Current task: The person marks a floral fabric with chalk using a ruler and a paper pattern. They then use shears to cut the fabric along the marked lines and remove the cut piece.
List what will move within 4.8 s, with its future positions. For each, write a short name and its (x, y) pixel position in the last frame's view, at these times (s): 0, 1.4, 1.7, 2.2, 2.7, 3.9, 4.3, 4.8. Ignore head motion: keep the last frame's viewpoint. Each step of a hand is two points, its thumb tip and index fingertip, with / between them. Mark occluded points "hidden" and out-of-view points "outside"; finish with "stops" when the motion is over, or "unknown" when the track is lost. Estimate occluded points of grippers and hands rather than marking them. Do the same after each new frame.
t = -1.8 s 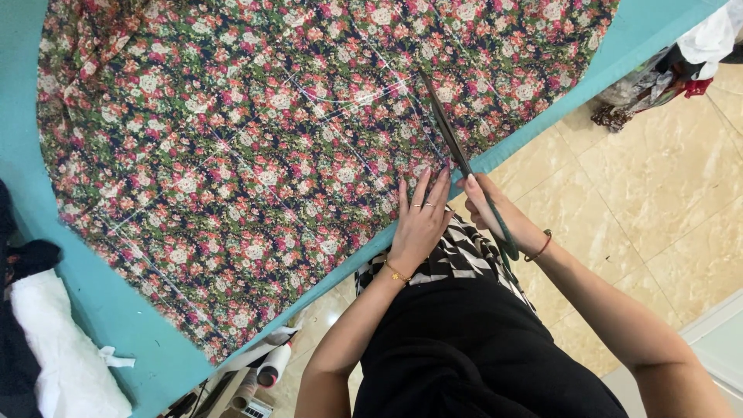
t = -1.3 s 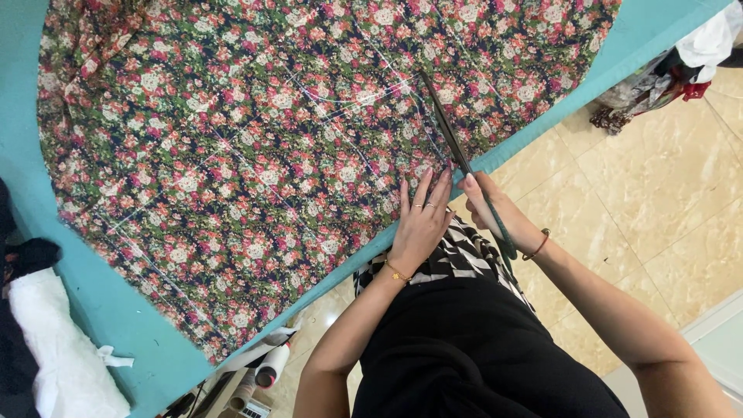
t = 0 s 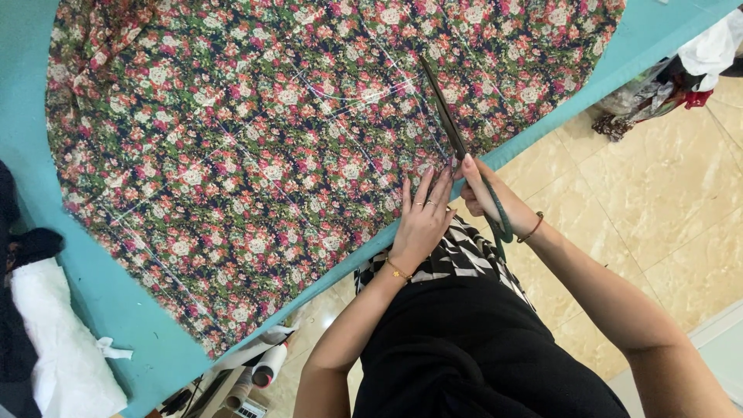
large green-handled tailor's shears: (464, 157) (517, 68) (501, 49) (503, 43) (515, 38) (524, 51) (549, 51) (559, 45)
left hand: (454, 210)/(448, 177) (473, 131)/(416, 112) (478, 127)/(420, 110) (480, 123)/(422, 106) (482, 122)/(424, 105) (475, 124)/(421, 113) (476, 124)/(420, 112) (483, 146)/(448, 134)
right hand: (469, 159)/(457, 178) (533, 72)/(512, 84) (519, 53)/(499, 68) (516, 50)/(502, 61) (531, 44)/(511, 54) (543, 90)/(508, 35) (570, 66)/(546, 48) (583, 50)/(550, 51)

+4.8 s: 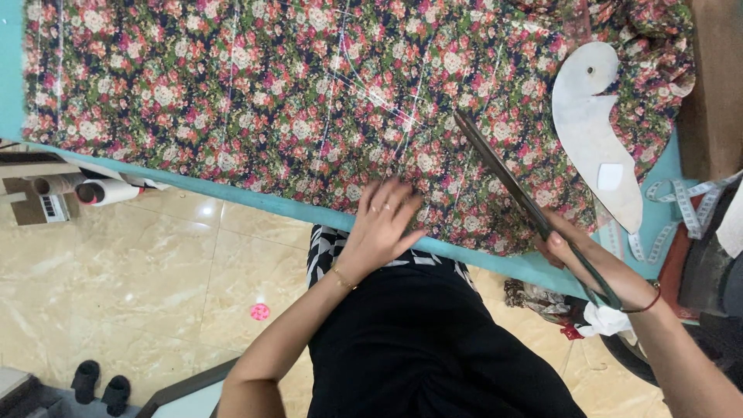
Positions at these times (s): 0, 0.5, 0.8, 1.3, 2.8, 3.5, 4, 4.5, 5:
large green-handled tailor's shears: (536, 217) (530, 291) (517, 261) (515, 221) (516, 173) (503, 161) (490, 153) (477, 151) (466, 159)
chalk-marked floral fabric: (348, 93) (335, 80) (344, 75) (355, 85) stops
left hand: (424, 225)/(413, 189) (432, 173)/(433, 166) (513, 119)/(532, 102) (416, 192)/(406, 163) (423, 195)/(413, 167) (426, 195)/(414, 167) (427, 194)/(415, 166) (427, 199)/(417, 168) (417, 208)/(415, 172)
right hand: (544, 240)/(528, 213) (562, 323)/(531, 287) (528, 289)/(513, 255) (534, 234)/(508, 237) (527, 187)/(503, 179) (511, 179)/(497, 171) (497, 174)/(492, 147) (481, 174)/(480, 168) (468, 179)/(463, 179)

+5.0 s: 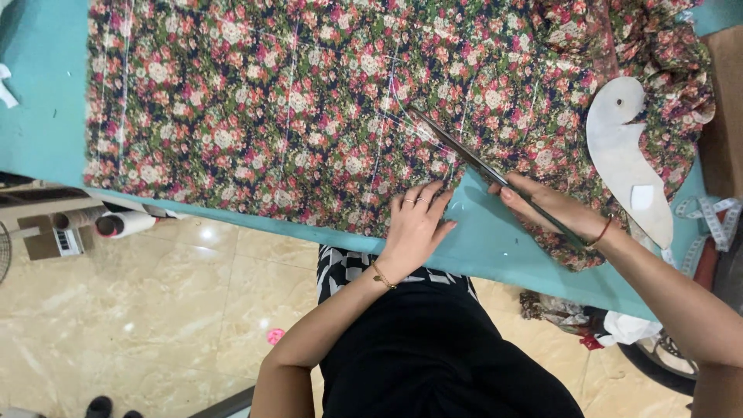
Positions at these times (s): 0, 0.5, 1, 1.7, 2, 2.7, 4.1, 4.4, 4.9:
large green-handled tailor's shears: (497, 178) (475, 183) (458, 189) (434, 182) (422, 181) (407, 166) (495, 115) (518, 90) (514, 77)
left hand: (453, 225)/(450, 191) (442, 228)/(444, 201) (394, 185)/(395, 161) (364, 157)/(367, 130) (363, 161)/(367, 132) (363, 163)/(367, 131) (419, 159)/(394, 97) (437, 157)/(413, 98) (447, 155)/(420, 97)
right hand: (501, 196)/(492, 197) (476, 200)/(469, 200) (456, 203)/(454, 210) (426, 199)/(426, 205) (417, 193)/(407, 204) (406, 173)/(387, 192) (504, 131)/(491, 137) (533, 105)/(521, 88) (526, 92)/(508, 92)

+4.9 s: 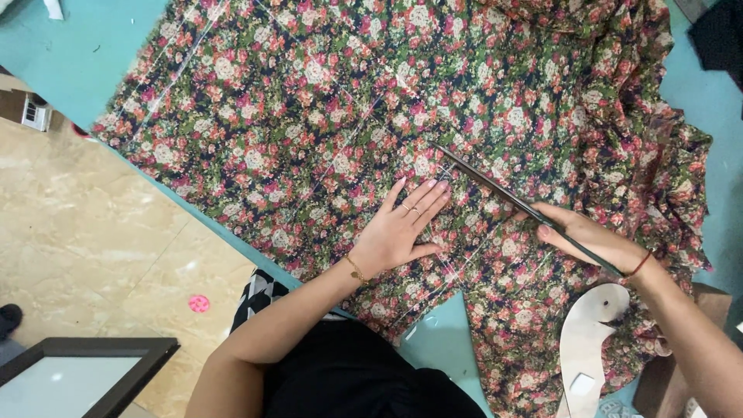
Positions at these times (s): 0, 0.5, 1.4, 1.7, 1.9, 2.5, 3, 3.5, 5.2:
large green-handled tailor's shears: (528, 210) (510, 195) (483, 163) (469, 153) (460, 145) (429, 119) (432, 122) (417, 104) (371, 48)
left hand: (444, 251)/(445, 192) (444, 250)/(449, 191) (445, 239)/(448, 180) (445, 236)/(448, 178) (444, 236)/(449, 177) (420, 223)/(428, 175) (339, 176)/(324, 126) (339, 172)/(319, 116) unknown
right hand: (531, 232)/(517, 217) (511, 214)/(497, 203) (489, 177)/(474, 186) (473, 166)/(460, 175) (463, 160)/(453, 170) (433, 137)/(430, 147) (432, 135)/(427, 141) (410, 115)/(410, 124) (367, 62)/(378, 85)

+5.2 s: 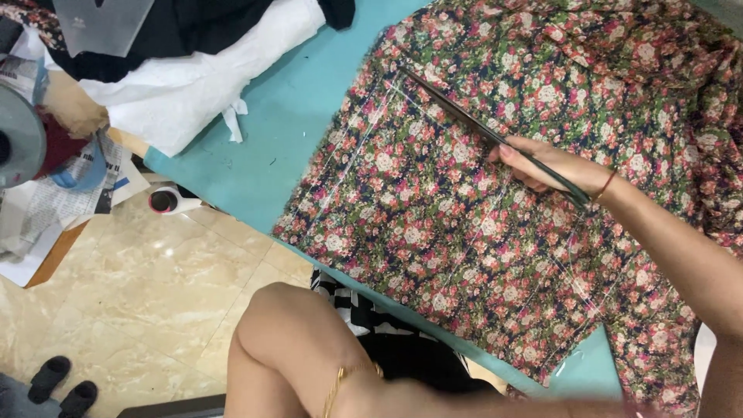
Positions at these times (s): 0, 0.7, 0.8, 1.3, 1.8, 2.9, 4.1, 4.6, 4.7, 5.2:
large green-handled tailor's shears: (495, 137) (489, 132) (484, 130) (472, 123) (515, 140) (343, 370) (277, 368) (283, 350) (287, 335) (291, 320)
chalk-marked floral fabric: (534, 195) (534, 195) (534, 195) (534, 195) (534, 195) (534, 195) (534, 195) (534, 195) (534, 195) (437, 244)
right hand: (501, 152)/(491, 164) (490, 142)/(480, 155) (484, 141)/(476, 153) (472, 136)/(471, 142) (517, 151)/(492, 152) (341, 404)/(345, 362) (266, 397)/(283, 359) (276, 368)/(294, 331) (277, 359)/(295, 323) (278, 343)/(296, 308)

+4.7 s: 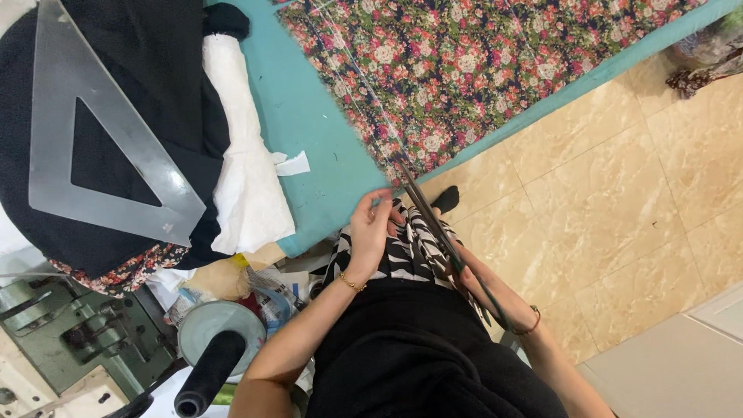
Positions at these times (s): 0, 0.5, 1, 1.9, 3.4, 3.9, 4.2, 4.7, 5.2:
large green-handled tailor's shears: (453, 252) (441, 242) (436, 238) (418, 201) (415, 160) (414, 146) (402, 129) (397, 125) (396, 120)
chalk-marked floral fabric: (467, 58) (468, 65) (463, 62) (465, 57) (489, 36) stops
left hand: (386, 199)/(390, 194) (393, 185)/(395, 185) (394, 185)/(397, 190) (392, 185)/(395, 191) (339, 65)/(337, 30) (338, 63)/(327, 26) stops
right hand: (463, 271)/(449, 241) (449, 262)/(437, 232) (442, 258)/(433, 234) (428, 219)/(410, 210) (421, 165)/(403, 184) (424, 150)/(400, 174) (412, 136)/(393, 160) (406, 134)/(391, 161) (406, 125)/(388, 156)

